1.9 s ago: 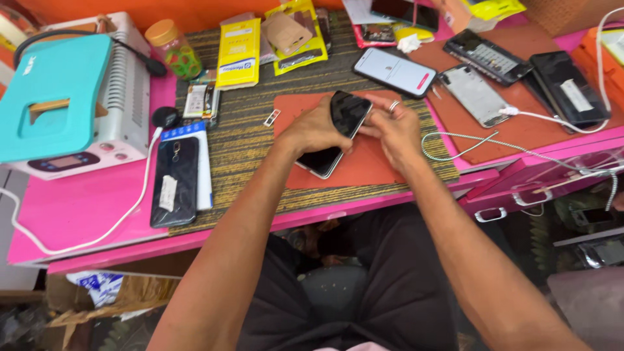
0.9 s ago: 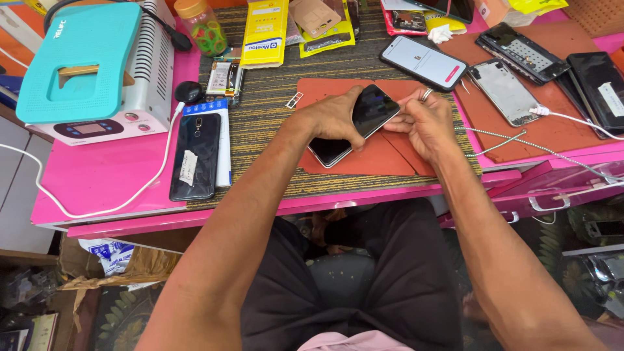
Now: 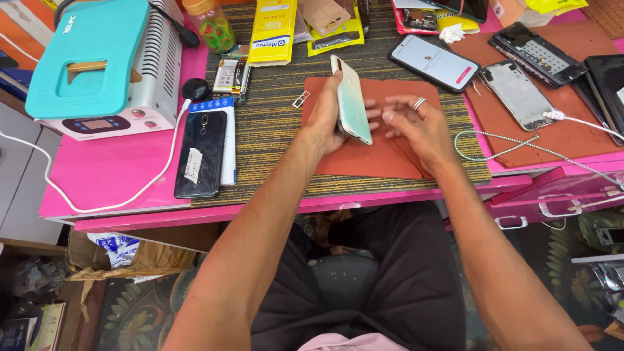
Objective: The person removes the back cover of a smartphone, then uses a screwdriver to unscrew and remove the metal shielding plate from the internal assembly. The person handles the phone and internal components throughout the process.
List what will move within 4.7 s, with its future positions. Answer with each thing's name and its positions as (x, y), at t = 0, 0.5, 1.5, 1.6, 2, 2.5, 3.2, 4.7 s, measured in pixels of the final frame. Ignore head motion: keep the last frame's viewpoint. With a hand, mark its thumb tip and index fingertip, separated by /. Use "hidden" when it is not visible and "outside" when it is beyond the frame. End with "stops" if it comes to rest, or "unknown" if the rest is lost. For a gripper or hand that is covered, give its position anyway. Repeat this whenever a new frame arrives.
black smartphone body: (347, 101) (348, 88) (349, 86) (344, 95) (342, 99) (347, 99) (343, 105) (358, 114)
white and mint phone back cover: (353, 100) (351, 88) (351, 84) (347, 92) (342, 99) (347, 99) (344, 105) (359, 113)
left hand: (334, 72)/(360, 83) (350, 67)/(342, 68) (365, 93)/(335, 72) (359, 104)/(350, 73) (348, 120)/(355, 71) (355, 117)/(364, 74) (341, 84)/(363, 80) (338, 79)/(372, 93)
right hand: (389, 114)/(388, 103) (373, 134)/(371, 111) (381, 132)/(379, 106) (391, 113)/(383, 102) (363, 130)/(382, 113) (362, 130)/(387, 118) (369, 110)/(379, 102) (358, 82)/(373, 73)

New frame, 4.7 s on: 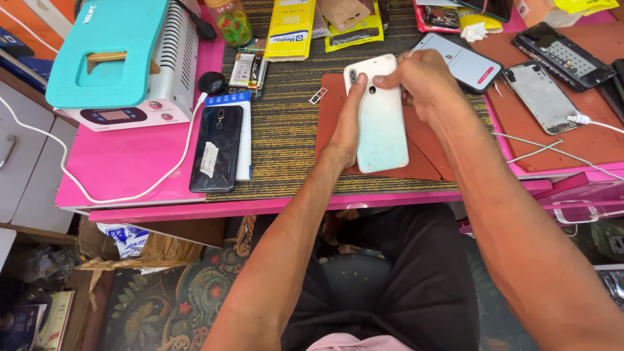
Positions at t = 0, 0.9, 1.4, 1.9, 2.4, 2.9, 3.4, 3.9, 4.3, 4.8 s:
black smartphone body: (376, 114) (365, 115) (355, 111) (356, 113) (357, 113) (359, 114) (360, 114) (363, 113) (366, 121) (384, 131)
white and mint phone back cover: (377, 113) (424, 76) (433, 89) (442, 132) (442, 130) (439, 130) (447, 130) (412, 99) (407, 97) (406, 95)
left hand: (359, 78)/(391, 93) (327, 78)/(371, 84) (350, 90)/(363, 85) (360, 108)/(367, 89) (360, 110)/(367, 90) (362, 111)/(374, 93) (362, 111)/(371, 91) (364, 110)/(379, 92) (366, 108)/(365, 104) (379, 145)/(372, 129)
right hand: (378, 81)/(394, 73) (439, 32)/(451, 26) (426, 89)/(427, 81) (416, 157)/(401, 143) (412, 153)/(401, 146) (447, 150)/(443, 137) (447, 158)/(437, 149) (415, 115)/(410, 111) (421, 104)/(419, 94) (437, 100)/(426, 86)

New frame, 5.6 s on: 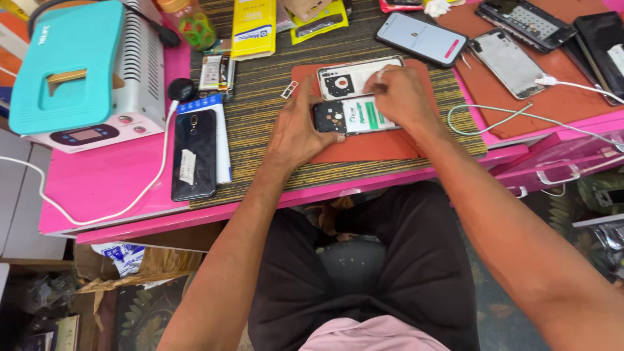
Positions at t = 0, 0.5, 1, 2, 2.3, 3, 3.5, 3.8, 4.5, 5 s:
black smartphone body: (358, 115) (361, 114) (361, 131) stops
white and mint phone back cover: (361, 79) (360, 80) (366, 80) (368, 91) (368, 93) (364, 87) (362, 92) stops
grey pen-shaped screwdriver: hidden hidden hidden hidden hidden hidden hidden hidden (248, 96) (276, 62)
left hand: (343, 141)/(312, 75) (348, 132)/(323, 89) (336, 108)/(325, 87) (327, 112)/(327, 108) (332, 117)/(325, 95) (327, 104)/(322, 84) (317, 103)/(318, 89) (320, 107)/(320, 92) (257, 115)/(238, 100) (271, 82)/(264, 76)
right hand: (384, 90)/(367, 88) (374, 90)/(360, 92) (378, 94)/(368, 94) (365, 107)/(368, 104) (360, 111)/(358, 90) (352, 106)/(351, 92) (362, 104)/(362, 97) (361, 105)/(362, 103) stops

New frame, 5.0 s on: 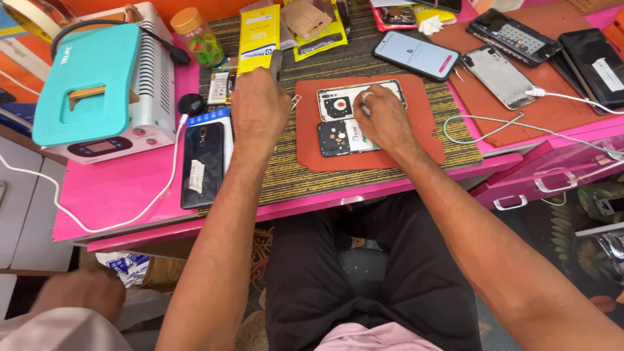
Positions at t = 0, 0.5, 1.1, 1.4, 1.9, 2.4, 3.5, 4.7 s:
white and mint phone back cover: (361, 100) (361, 98) (362, 99) (369, 99) (383, 96) (376, 104) (367, 100) (365, 99)
grey pen-shaped screwdriver: (275, 70) (160, 71) (188, 122) (287, 72) (346, 42) (368, 13) stops
left hand: (271, 89)/(265, 84) (174, 98)/(157, 95) (188, 144)/(183, 132) (288, 81)/(288, 75) (363, 39)/(364, 37) (360, 29)/outside (313, 103)/(313, 97) (319, 107)/(313, 103)
right hand: (359, 108)/(358, 108) (360, 106)/(358, 106) (360, 105)/(360, 105) (367, 107)/(366, 105) (369, 107)/(374, 106) (372, 108)/(373, 108) (365, 104)/(365, 105) (352, 132)/(344, 129)

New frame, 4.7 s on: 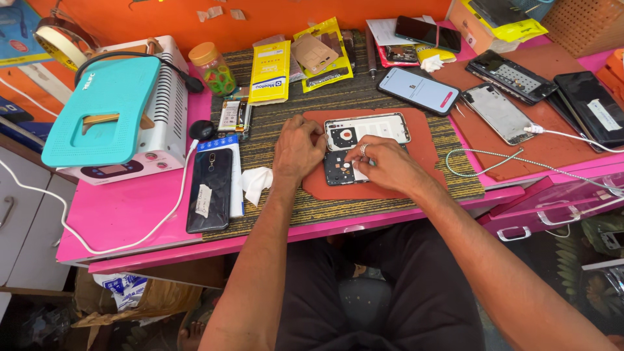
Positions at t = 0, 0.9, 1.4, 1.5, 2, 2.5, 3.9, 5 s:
right hand: (356, 164)/(349, 161) (353, 161)/(344, 159) (353, 166)/(350, 162) (351, 169)/(350, 162) (349, 171)/(350, 164) (348, 172)/(350, 165) (366, 119)/(372, 116) (362, 122)/(368, 122)

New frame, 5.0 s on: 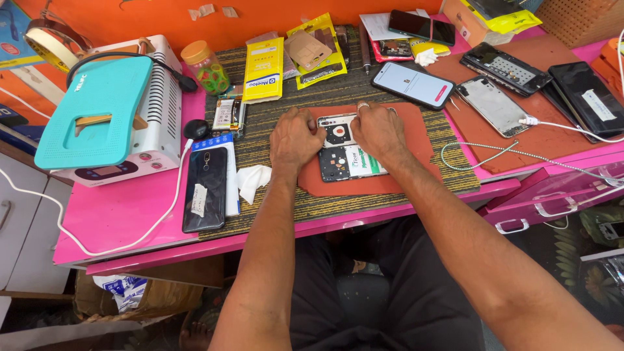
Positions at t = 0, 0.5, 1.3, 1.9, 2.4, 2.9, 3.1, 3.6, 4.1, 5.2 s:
right hand: (357, 118)/(364, 118) (357, 118)/(363, 118) (355, 120)/(360, 120) (351, 123)/(355, 122) (374, 122)/(374, 120) (376, 126)/(376, 126) (368, 119)/(371, 120) (366, 126)/(370, 121) stops

